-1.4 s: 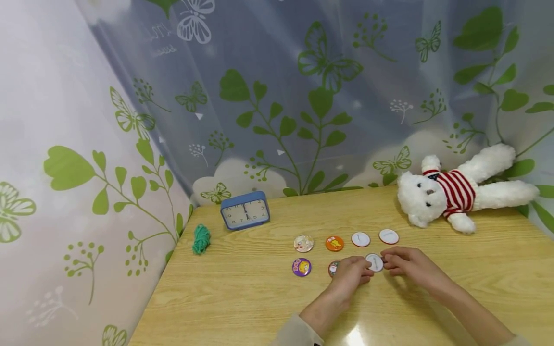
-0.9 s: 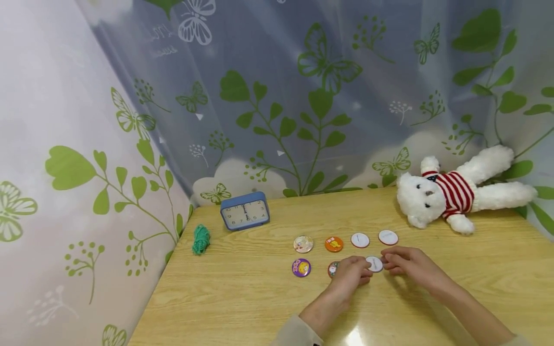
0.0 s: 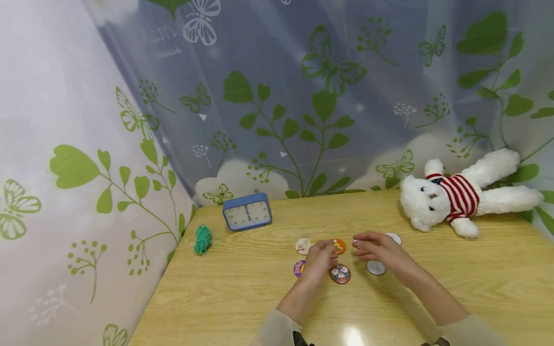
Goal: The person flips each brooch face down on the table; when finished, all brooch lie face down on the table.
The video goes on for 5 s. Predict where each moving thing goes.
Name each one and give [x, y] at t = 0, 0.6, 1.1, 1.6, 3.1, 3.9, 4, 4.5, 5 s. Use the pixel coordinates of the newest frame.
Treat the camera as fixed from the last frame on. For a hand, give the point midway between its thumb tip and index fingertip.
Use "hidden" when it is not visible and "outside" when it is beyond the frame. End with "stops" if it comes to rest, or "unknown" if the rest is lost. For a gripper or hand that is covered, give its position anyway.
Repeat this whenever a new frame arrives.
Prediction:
right hand: [352, 236] [344, 234] [344, 235] [342, 236] [338, 243] stops

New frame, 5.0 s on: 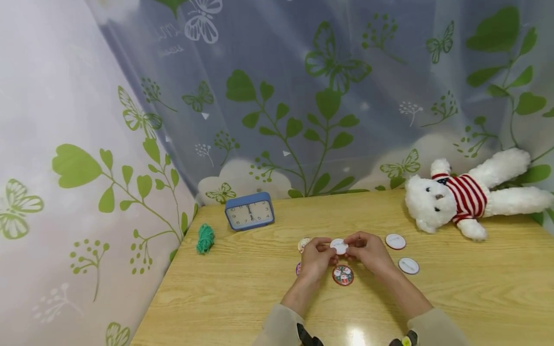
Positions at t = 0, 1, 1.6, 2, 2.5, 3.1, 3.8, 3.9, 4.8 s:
left hand: [332, 242] [332, 243] [332, 243] [330, 241] [326, 241] [326, 257] [330, 265] [330, 266] [335, 267]
right hand: [342, 243] [343, 240] [346, 237] [345, 234] [352, 235] [352, 249] [352, 262] [351, 262] [346, 266]

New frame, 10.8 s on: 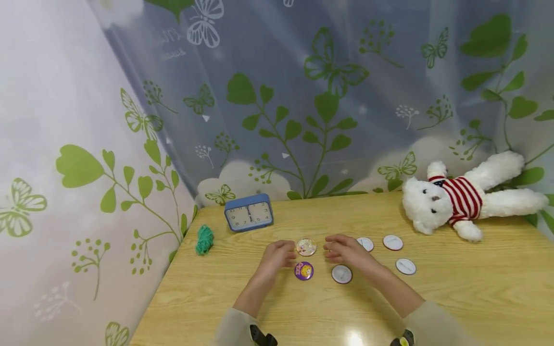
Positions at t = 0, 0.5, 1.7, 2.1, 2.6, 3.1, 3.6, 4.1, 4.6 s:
right hand: [325, 239] [316, 238] [311, 242] stops

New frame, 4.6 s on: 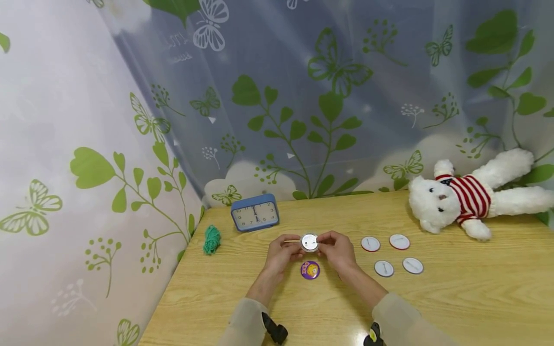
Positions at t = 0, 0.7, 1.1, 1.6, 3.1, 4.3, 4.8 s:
left hand: [300, 238] [299, 242] [300, 243] [299, 243] [299, 258] [303, 258] [303, 259]
right hand: [315, 241] [316, 242] [316, 242] [317, 241] [321, 254] [318, 258] [316, 258]

